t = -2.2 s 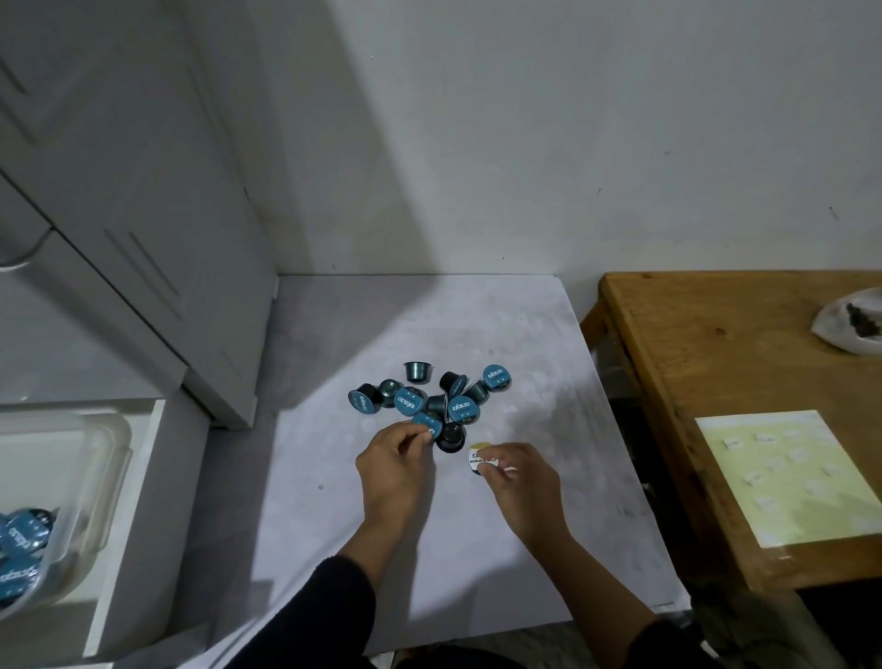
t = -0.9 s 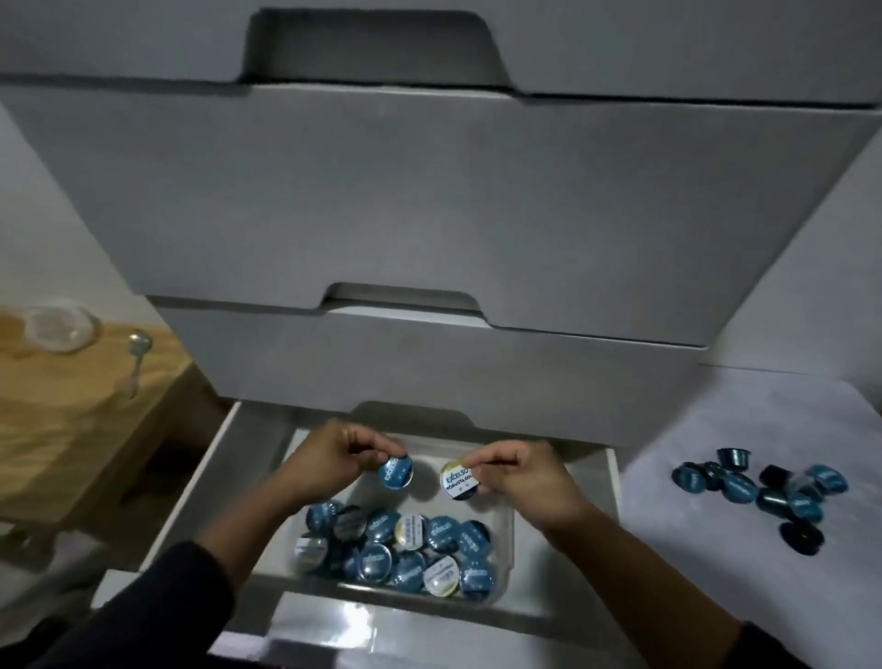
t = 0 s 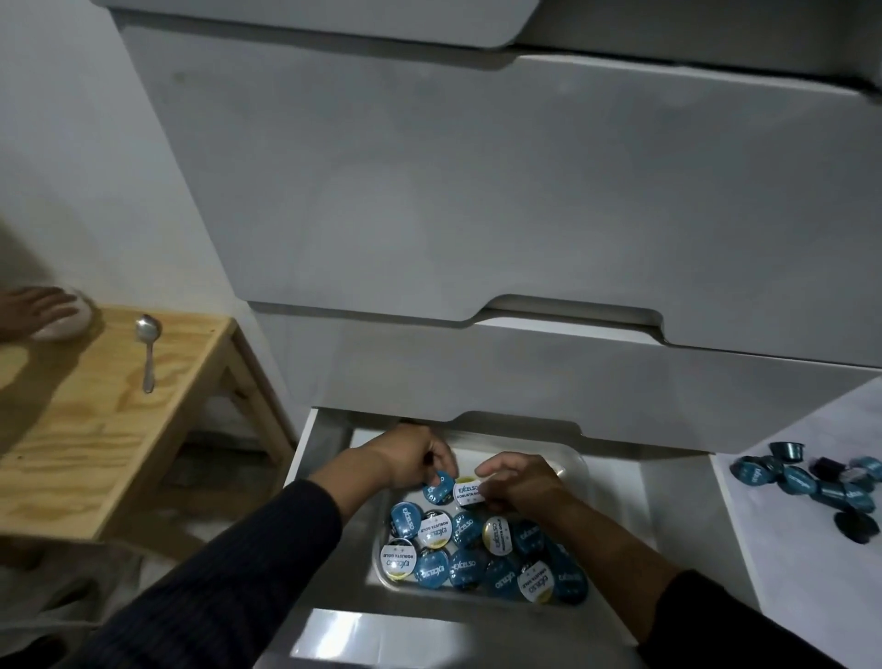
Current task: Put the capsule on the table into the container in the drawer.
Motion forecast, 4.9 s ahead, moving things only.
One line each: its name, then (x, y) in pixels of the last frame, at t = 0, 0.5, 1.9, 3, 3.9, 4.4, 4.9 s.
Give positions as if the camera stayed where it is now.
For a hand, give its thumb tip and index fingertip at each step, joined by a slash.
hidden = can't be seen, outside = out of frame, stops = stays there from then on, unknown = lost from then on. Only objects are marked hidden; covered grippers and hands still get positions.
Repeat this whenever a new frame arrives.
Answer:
teal-lid coffee capsule: (438, 488) (412, 490) stops
white-lid coffee capsule: (469, 491) (442, 491) stops
teal-lid coffee capsule: (751, 470) (751, 470) (751, 470) (753, 473) (778, 508) (804, 501) (769, 486)
teal-lid coffee capsule: (856, 526) (856, 526) (856, 526) (836, 530) (820, 528) (845, 506) (837, 487)
left hand: (436, 478)/(454, 474) (412, 485)/(425, 472) (608, 510)/(588, 460) (758, 481)/(762, 463) (773, 503)/(779, 495) (792, 498)/(823, 492) (763, 479)/(809, 478)
right hand: (481, 492)/(476, 476) (453, 493)/(453, 482) (641, 516)/(628, 501) (853, 544)/(846, 539) (824, 526)/(812, 515) (865, 509)/(859, 492) (846, 480)/(869, 477)

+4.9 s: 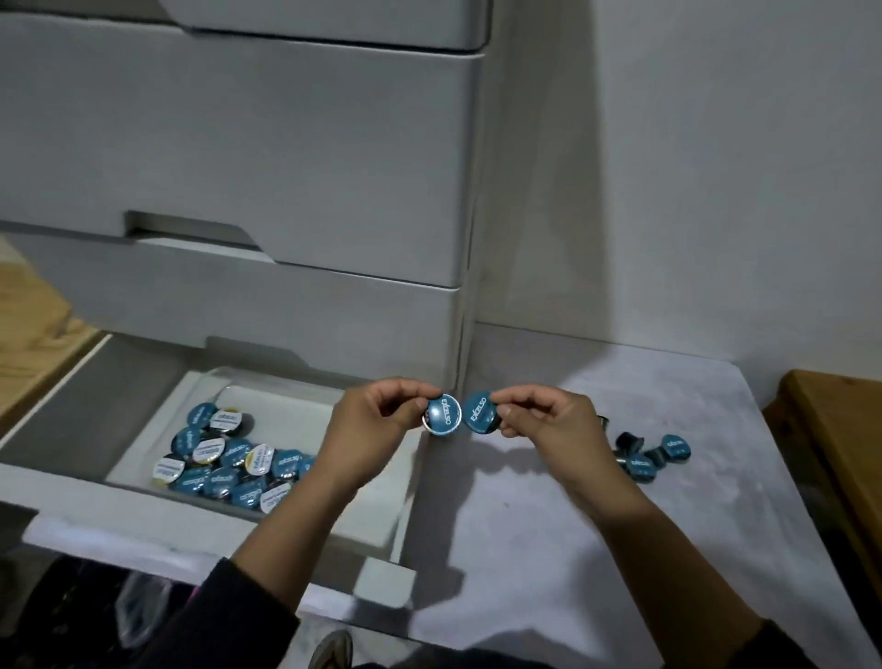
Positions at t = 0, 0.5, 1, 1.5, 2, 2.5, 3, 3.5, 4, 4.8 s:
teal-lid coffee capsule: (441, 414) (251, 409) (263, 418) (261, 431) stops
teal-lid coffee capsule: (481, 412) (268, 413) (277, 422) (274, 429) stops
left hand: (424, 403)/(441, 398) (243, 389)/(255, 390) (255, 397)/(263, 402) (249, 412)/(259, 413) (245, 400)/(255, 401) (205, 449)/(198, 423) (275, 427)/(279, 378) (557, 484)/(552, 437) (589, 471)/(590, 452) (586, 451)/(590, 440)
right hand: (501, 410)/(490, 399) (296, 408)/(278, 403) (298, 418)/(284, 412) (291, 429)/(283, 422) (281, 414)/(294, 407) (221, 414)/(248, 414) (313, 445)/(339, 431) (609, 499)/(607, 514) (664, 520)/(664, 498) (657, 476)/(642, 466)

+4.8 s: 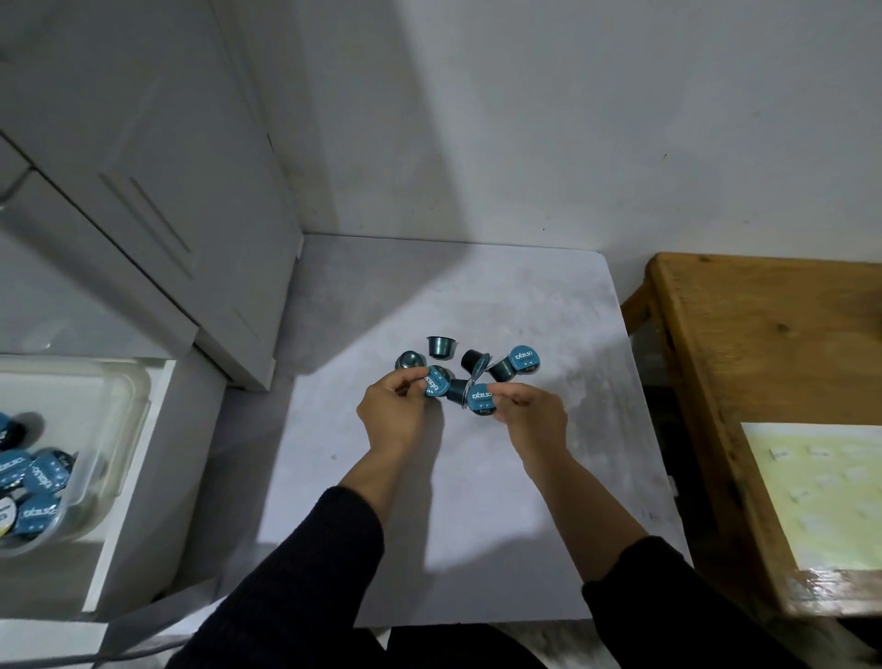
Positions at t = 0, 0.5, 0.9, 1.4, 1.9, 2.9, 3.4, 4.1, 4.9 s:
teal-lid coffee capsule: (436, 381) (403, 353) (204, 370) outside outside (15, 420) (12, 432) stops
teal-lid coffee capsule: (481, 399) (447, 356) (292, 358) outside outside (57, 428) (66, 435) stops
left hand: (420, 383)/(426, 369) (383, 352)/(395, 334) (175, 364)/(184, 344) outside outside (20, 398)/(32, 401) (14, 421)/(36, 409) outside (186, 482)/(187, 409)
right hand: (498, 398)/(485, 388) (469, 356)/(458, 345) (323, 346)/(299, 331) outside (12, 416)/outside (72, 402)/(52, 408) (66, 410)/(62, 407) outside/(15, 399) (265, 461)/(299, 421)

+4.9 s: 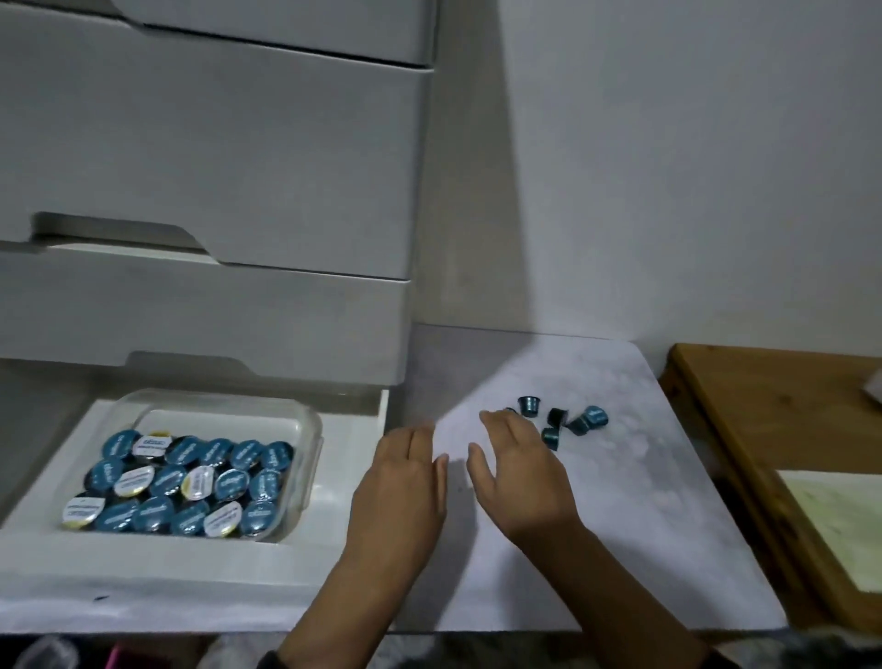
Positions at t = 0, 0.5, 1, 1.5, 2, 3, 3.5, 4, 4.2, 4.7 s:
teal-lid coffee capsule: (505, 419) (505, 419) (510, 417) (496, 420) (492, 429) (504, 403) (476, 393) (291, 396) (187, 413) (175, 411)
white-lid coffee capsule: (550, 437) (550, 437) (547, 431) (539, 432) (539, 436) (548, 410) (531, 395) (337, 405) (231, 427) (187, 414)
left hand: (447, 445)/(434, 405) (513, 446)/(506, 423) (519, 416)/(519, 420) (506, 406)/(507, 406) (511, 415)/(503, 409) (501, 399)/(507, 386) (469, 390)/(479, 375) (246, 391)/(257, 377) (123, 409)/(136, 396) (122, 402)/(137, 394)
right hand: (473, 447)/(482, 427) (568, 464)/(571, 457) (552, 432)/(554, 423) (541, 442)/(541, 430) (536, 443)/(535, 434) (566, 414)/(559, 403) (550, 402)/(549, 389) (355, 413)/(344, 400) (248, 436)/(232, 420) (194, 411)/(182, 402)

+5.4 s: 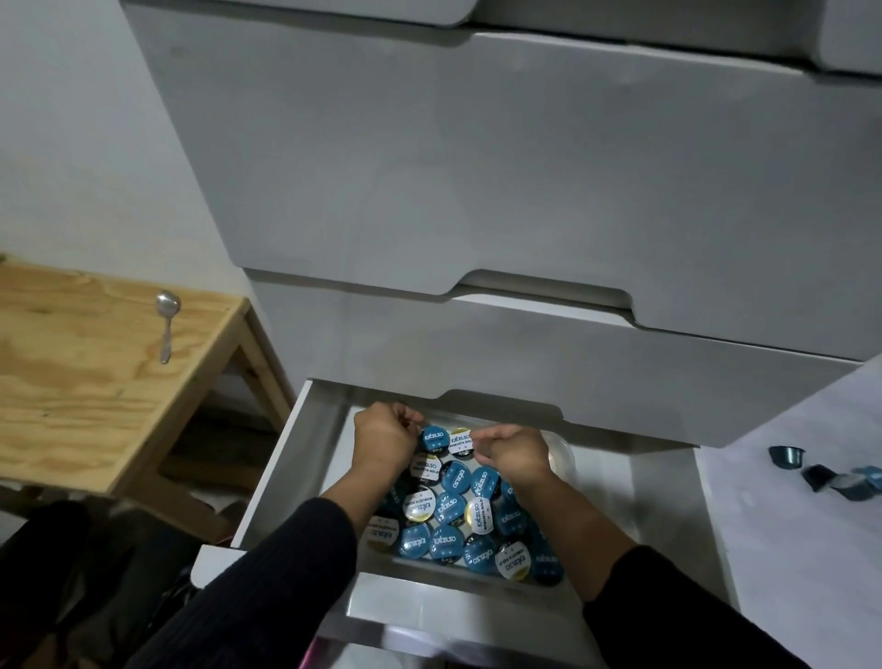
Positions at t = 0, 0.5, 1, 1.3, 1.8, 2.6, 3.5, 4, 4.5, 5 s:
white-lid coffee capsule: (787, 457) (787, 457) (787, 457) (787, 457) (787, 457) (800, 468) (796, 485) (791, 495) (802, 455) (744, 463)
teal-lid coffee capsule: (819, 477) (819, 477) (819, 477) (819, 477) (819, 477) (834, 492) (809, 508) (819, 517) (851, 476) (809, 468)
left hand: (410, 423)/(422, 422) (413, 433)/(420, 423) (426, 488)/(424, 457) (489, 492)/(486, 459) (782, 527)/(769, 482) (838, 479)/(822, 454) (815, 468)/(820, 472) (802, 486)/(813, 482) (818, 459)/(832, 447) (753, 471)/(774, 455)
right hand: (477, 445)/(471, 438) (467, 448)/(457, 436) (468, 486)/(473, 460) (529, 496)/(538, 468) (804, 518)/(819, 482) outside/(872, 498) (852, 506)/(828, 494) (864, 526)/(851, 513) outside (851, 474)/(860, 465)

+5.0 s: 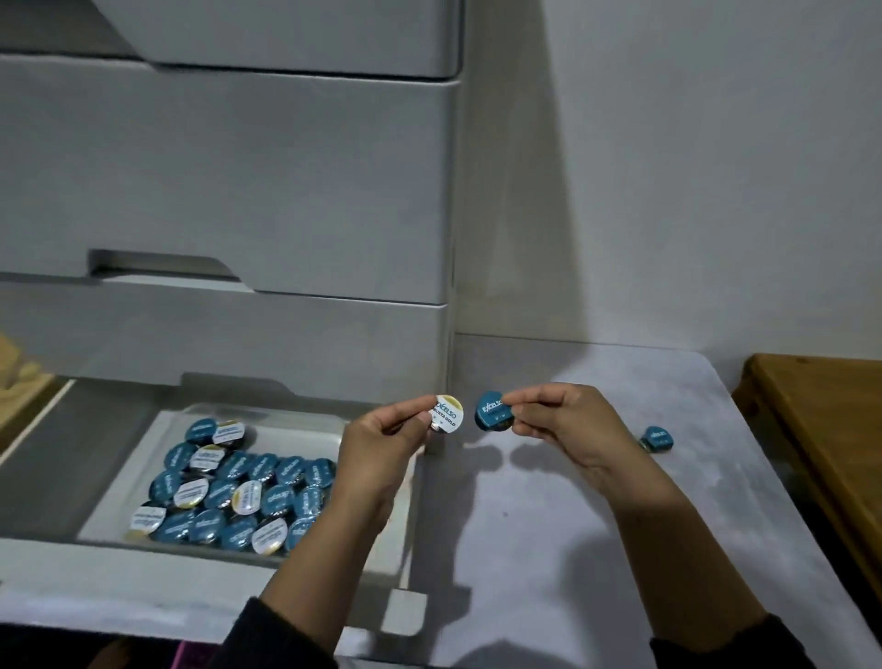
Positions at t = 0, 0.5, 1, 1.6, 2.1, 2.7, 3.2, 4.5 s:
white-lid coffee capsule: (445, 414) (230, 433) (252, 429) (255, 437) (249, 437) (247, 438) (247, 438) hidden
teal-lid coffee capsule: (493, 411) (246, 451) (277, 430) (272, 439) (266, 437) (226, 441) hidden hidden
left hand: (427, 416)/(437, 399) (210, 435)/(217, 421) (237, 415)/(244, 409) (235, 424)/(243, 424) (230, 412)/(242, 416) (178, 441)/(188, 418) (254, 475)/(250, 435) (652, 429)/(645, 420)
right hand: (514, 411)/(505, 400) (272, 456)/(258, 444) (294, 435)/(287, 425) (293, 444)/(283, 436) (272, 431)/(282, 424) (218, 455)/(253, 439) (290, 461)/(321, 432) (669, 433)/(662, 420)

